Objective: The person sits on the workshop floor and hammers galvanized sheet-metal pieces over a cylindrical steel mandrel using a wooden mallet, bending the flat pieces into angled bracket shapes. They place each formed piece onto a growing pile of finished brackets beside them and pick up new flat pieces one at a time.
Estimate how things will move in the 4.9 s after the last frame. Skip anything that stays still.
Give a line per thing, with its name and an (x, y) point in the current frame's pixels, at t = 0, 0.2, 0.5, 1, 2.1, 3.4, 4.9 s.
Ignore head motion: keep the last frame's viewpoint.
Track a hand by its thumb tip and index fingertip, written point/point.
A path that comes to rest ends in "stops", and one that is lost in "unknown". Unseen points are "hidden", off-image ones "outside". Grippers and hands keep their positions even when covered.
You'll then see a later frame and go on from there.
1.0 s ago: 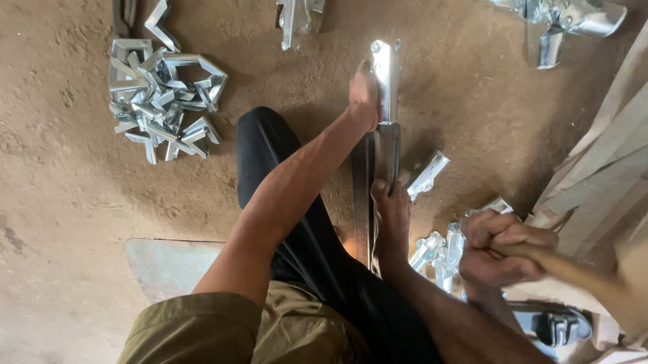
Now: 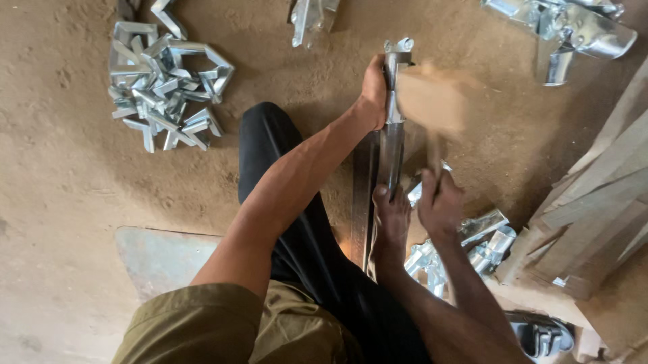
wooden mallet: (433, 103) (576, 200) (446, 117) (428, 144) (539, 190) (473, 117) (473, 131)
curved galvanized metal sleeve: (396, 81) (397, 83) (406, 19) (515, 269) stops
galvanized sheet piece with tabs: (314, 14) (314, 14) (314, 14) (318, 5) (385, 109) (390, 102) (398, 83)
left hand: (380, 52)/(411, 67) (381, 54)/(411, 85) outside/(422, 3) (326, 8)/outside (351, 18)/(369, 46) (403, 63)/(382, 46) (363, 47)/(366, 56)
right hand: (471, 193)/(456, 200) (456, 188)/(441, 196) (426, 182)/(427, 192) (422, 204)/(423, 217) (456, 162)/(445, 174) (449, 175)/(434, 196) (450, 193)/(439, 207)

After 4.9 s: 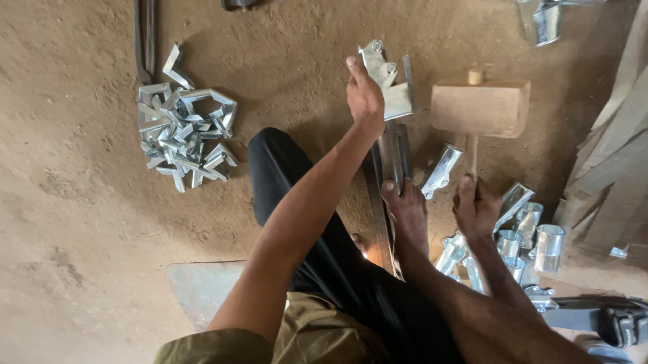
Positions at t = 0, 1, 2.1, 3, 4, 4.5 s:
wooden mallet: (478, 111) (542, 139) (595, 207) (471, 125) (578, 132) (425, 106)
galvanized sheet piece with tabs: (388, 83) (381, 91) (383, 89) (382, 87) (381, 88) (394, 22)
left hand: (348, 59)/(357, 66) (349, 61)/(388, 72) (354, 61)/(400, 77) (353, 64)/(383, 75) (351, 55)/(395, 83) outside
right hand: (468, 180)/(460, 196) (472, 188)/(457, 203) (484, 208)/(466, 205) (459, 190)/(454, 204) (479, 174)/(459, 193) (423, 179)/(428, 181)

